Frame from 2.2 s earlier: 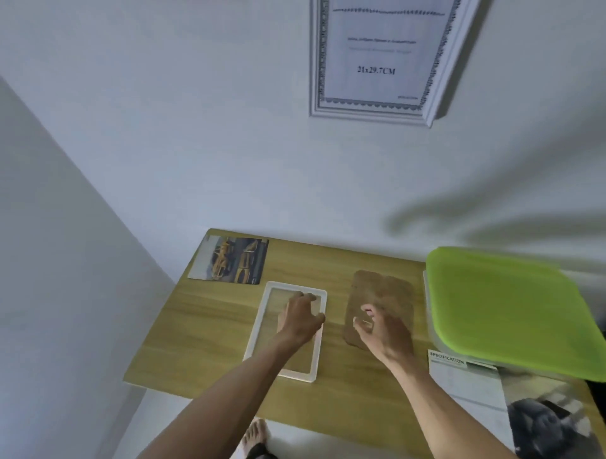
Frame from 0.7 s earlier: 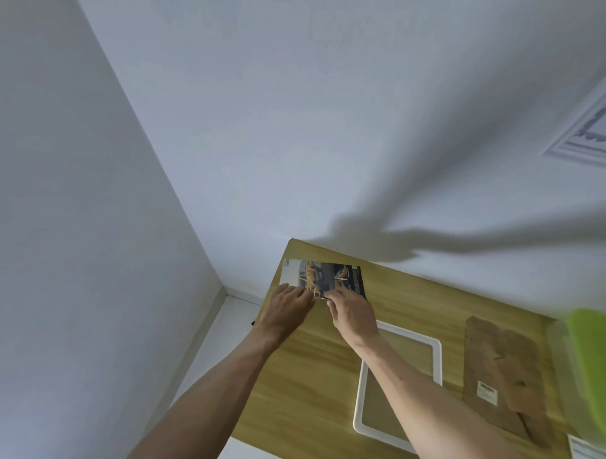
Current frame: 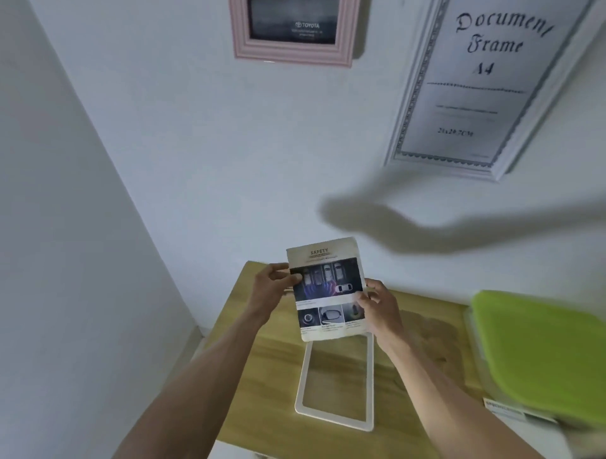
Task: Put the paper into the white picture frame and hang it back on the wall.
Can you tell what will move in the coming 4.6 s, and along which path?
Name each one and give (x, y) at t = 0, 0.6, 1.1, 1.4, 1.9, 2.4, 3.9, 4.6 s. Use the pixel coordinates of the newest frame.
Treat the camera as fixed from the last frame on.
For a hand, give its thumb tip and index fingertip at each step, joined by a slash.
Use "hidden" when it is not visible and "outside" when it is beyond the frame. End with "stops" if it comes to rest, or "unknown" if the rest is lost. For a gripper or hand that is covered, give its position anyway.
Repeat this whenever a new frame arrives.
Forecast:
yellow truck picture paper: (329, 289) (369, 374) (338, 353) (333, 347) (330, 344) (347, 341) (347, 341) hidden
brown frame backing board: (431, 352) (431, 352) (431, 352) (431, 352) (431, 352) (431, 352) (344, 368) (339, 373)
left hand: (300, 278)/(291, 270) (317, 360)/(318, 334) (308, 363)/(314, 349) (315, 367)/(313, 344) (315, 364)/(313, 343) (371, 347)/(365, 334) (303, 388)/(313, 357) (304, 387)/(299, 387)
right hand: (356, 295)/(358, 285) (381, 379)/(388, 354) (368, 386)/(372, 362) (363, 379)/(373, 358) (363, 380)/(371, 358) (424, 377)/(435, 362) (371, 411)/(381, 382) (370, 410)/(366, 392)

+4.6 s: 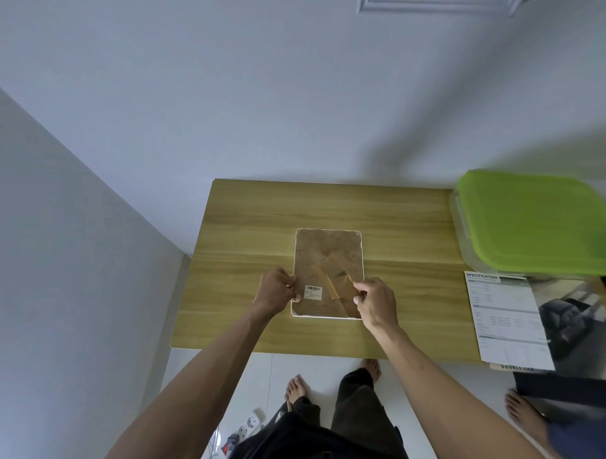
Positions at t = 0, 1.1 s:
left hand: (296, 292)/(291, 292) (299, 294)/(312, 233)
right hand: (361, 300)/(356, 286) (355, 297)/(342, 235)

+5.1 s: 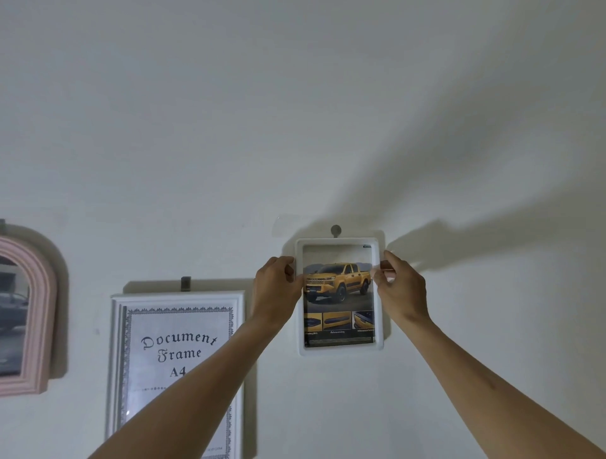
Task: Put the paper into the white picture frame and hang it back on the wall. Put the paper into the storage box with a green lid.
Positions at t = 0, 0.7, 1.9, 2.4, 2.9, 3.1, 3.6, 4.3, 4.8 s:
small white picture frame: (339, 296) (343, 344) stops
yellow truck picture paper: (339, 296) (342, 335) (342, 335) (342, 335) (342, 335) (342, 335) (342, 335) hidden hidden
left hand: (303, 275)/(295, 270) (313, 343)/(286, 329) outside outside outside outside outside outside outside
right hand: (375, 269)/(376, 265) (403, 344)/(411, 329) outside outside outside outside outside outside outside

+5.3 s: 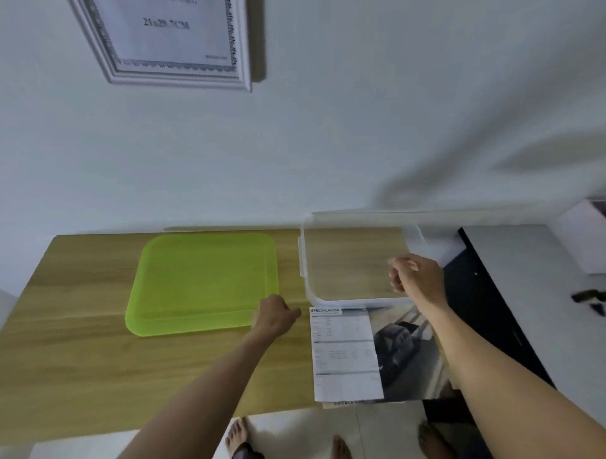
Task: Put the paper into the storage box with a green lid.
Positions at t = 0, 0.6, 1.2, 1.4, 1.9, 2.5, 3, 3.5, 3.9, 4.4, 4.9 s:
green storage box lid: (205, 282) (205, 282) (205, 282) (205, 282) (205, 282) (205, 282) (205, 282) (205, 282) (205, 282) (213, 282) (214, 270)
car specification brochure papers: (375, 354) (378, 352) (391, 361) (388, 364) (388, 355) (385, 253) (361, 264) stops
left hand: (297, 312)/(286, 320) (337, 363)/(306, 351) (339, 371)/(339, 366) (335, 388)/(338, 374) (328, 387)/(329, 372) (332, 263)/(337, 253) (324, 267)/(315, 255) (327, 247)/(321, 238) (229, 245)/(217, 240) (152, 300)/(127, 297) (147, 289)/(135, 290)
right hand: (395, 263)/(391, 273) (425, 359)/(445, 342) (438, 374)/(456, 353) (446, 372)/(448, 354) (454, 370)/(451, 352) (438, 261)/(444, 244) (408, 263)/(407, 247) (395, 249)/(396, 245) (321, 230)/(322, 225) (264, 286)/(275, 274) (275, 271)/(280, 264)

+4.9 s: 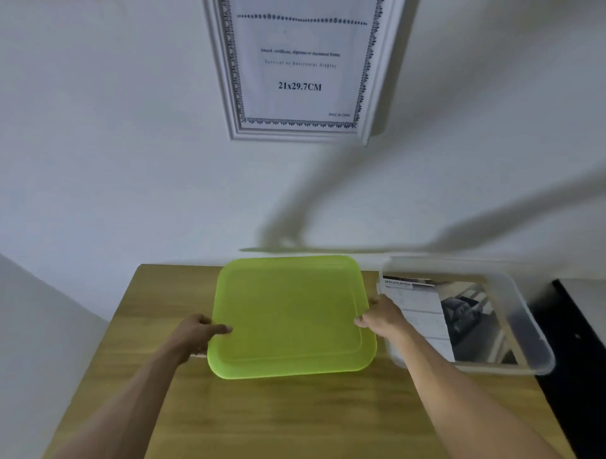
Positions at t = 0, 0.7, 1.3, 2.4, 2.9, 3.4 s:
green storage box lid: (292, 315) (463, 318) (464, 313) stops
left hand: (231, 334)/(218, 333) (393, 317)/(380, 320) (408, 315)/(397, 321) (441, 305)/(407, 279) (433, 307)/(402, 282) (434, 307)/(406, 280)
right hand: (358, 323)/(360, 313) (551, 340)/(538, 337) (544, 325)/(534, 306) (499, 303)/(497, 282) stops

